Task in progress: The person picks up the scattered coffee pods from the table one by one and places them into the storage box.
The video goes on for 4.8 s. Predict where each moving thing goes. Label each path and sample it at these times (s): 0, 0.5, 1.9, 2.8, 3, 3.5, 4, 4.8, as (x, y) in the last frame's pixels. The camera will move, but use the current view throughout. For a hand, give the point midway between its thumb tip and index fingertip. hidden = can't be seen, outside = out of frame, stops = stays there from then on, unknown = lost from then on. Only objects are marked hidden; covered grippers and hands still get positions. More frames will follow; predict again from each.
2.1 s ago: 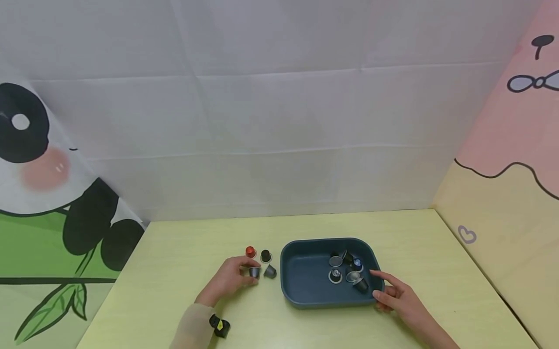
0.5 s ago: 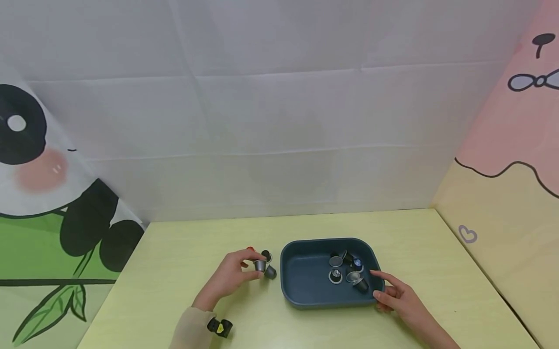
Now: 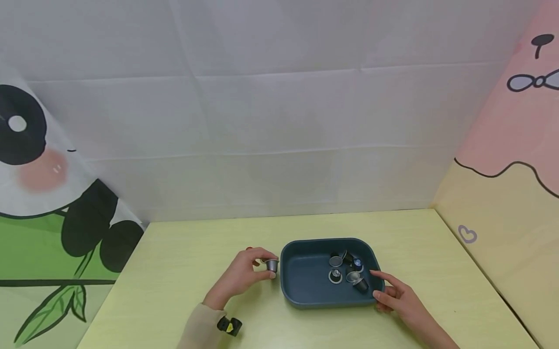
silver-gray coffee pod: (272, 266) (288, 261) (331, 240) (335, 255) (337, 258) (341, 263) (346, 264) (346, 264)
left hand: (270, 266) (286, 263) (325, 241) (329, 257) (329, 260) (330, 264) (332, 263) (333, 251)

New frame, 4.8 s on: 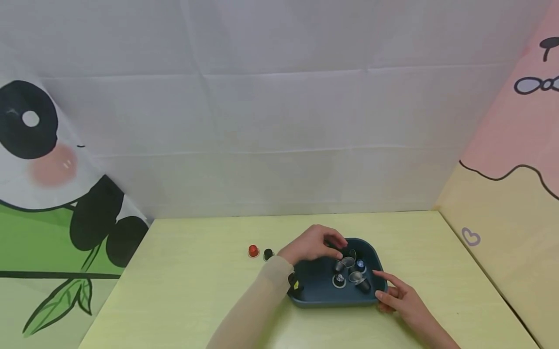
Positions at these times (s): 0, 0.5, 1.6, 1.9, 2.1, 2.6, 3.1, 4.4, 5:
silver-gray coffee pod: hidden hidden (273, 271) (273, 271) (273, 271) (273, 274) (272, 275) (272, 269) (272, 259)
left hand: (336, 251) (328, 245) (270, 251) (266, 260) (268, 264) (271, 273) (271, 274) (268, 270) (269, 259)

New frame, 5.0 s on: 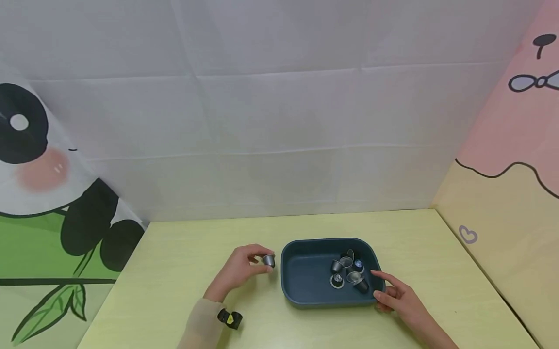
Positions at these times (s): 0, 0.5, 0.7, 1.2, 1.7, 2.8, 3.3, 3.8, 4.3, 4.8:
silver-gray coffee pod: (269, 261) (276, 252) (281, 248) (300, 238) (322, 233) (328, 245) (329, 258) (326, 264) stops
left hand: (266, 261) (273, 253) (277, 249) (297, 240) (318, 234) (323, 247) (321, 260) (320, 263) (322, 262) (325, 255)

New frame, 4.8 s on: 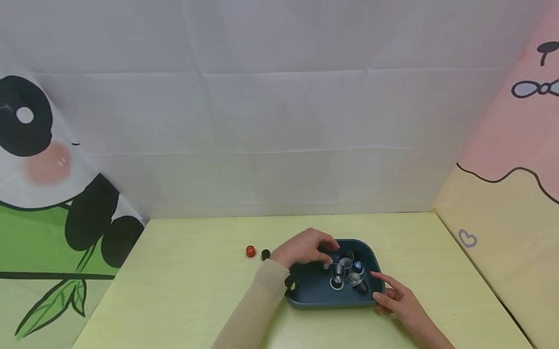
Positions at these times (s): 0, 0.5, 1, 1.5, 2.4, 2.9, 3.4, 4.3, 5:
black coffee pod: (266, 255) (266, 255) (266, 255) (266, 255) (272, 264) (272, 265) (273, 261) (287, 259) (322, 248)
left hand: (326, 255) (318, 246) (291, 242) (267, 253) (266, 263) (268, 267) (269, 261) (285, 259) (317, 246)

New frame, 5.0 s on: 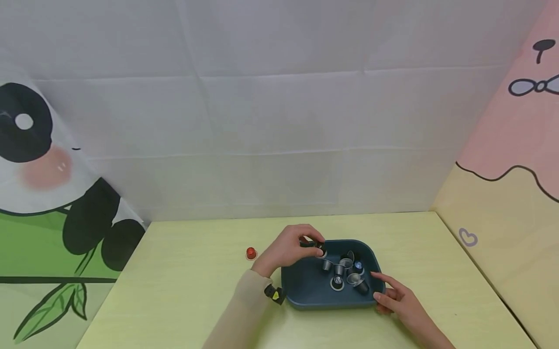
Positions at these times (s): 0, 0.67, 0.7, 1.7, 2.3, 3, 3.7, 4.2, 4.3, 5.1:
black coffee pod: (321, 249) (330, 243) (330, 243) (332, 270) stops
left hand: (316, 247) (325, 240) (325, 240) (324, 269) (325, 265) (326, 250) (304, 244) (273, 243) (268, 242) (246, 242)

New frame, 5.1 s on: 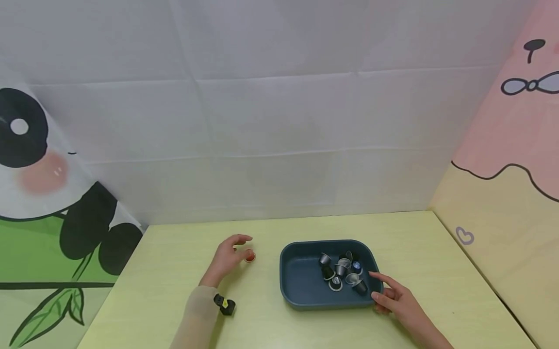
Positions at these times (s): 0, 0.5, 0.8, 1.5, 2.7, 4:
red coffee pod: (251, 257) (249, 253) (248, 252) (251, 251) (274, 241) (322, 234)
left hand: (245, 244) (246, 251) (245, 252) (247, 249) (271, 241) (317, 233)

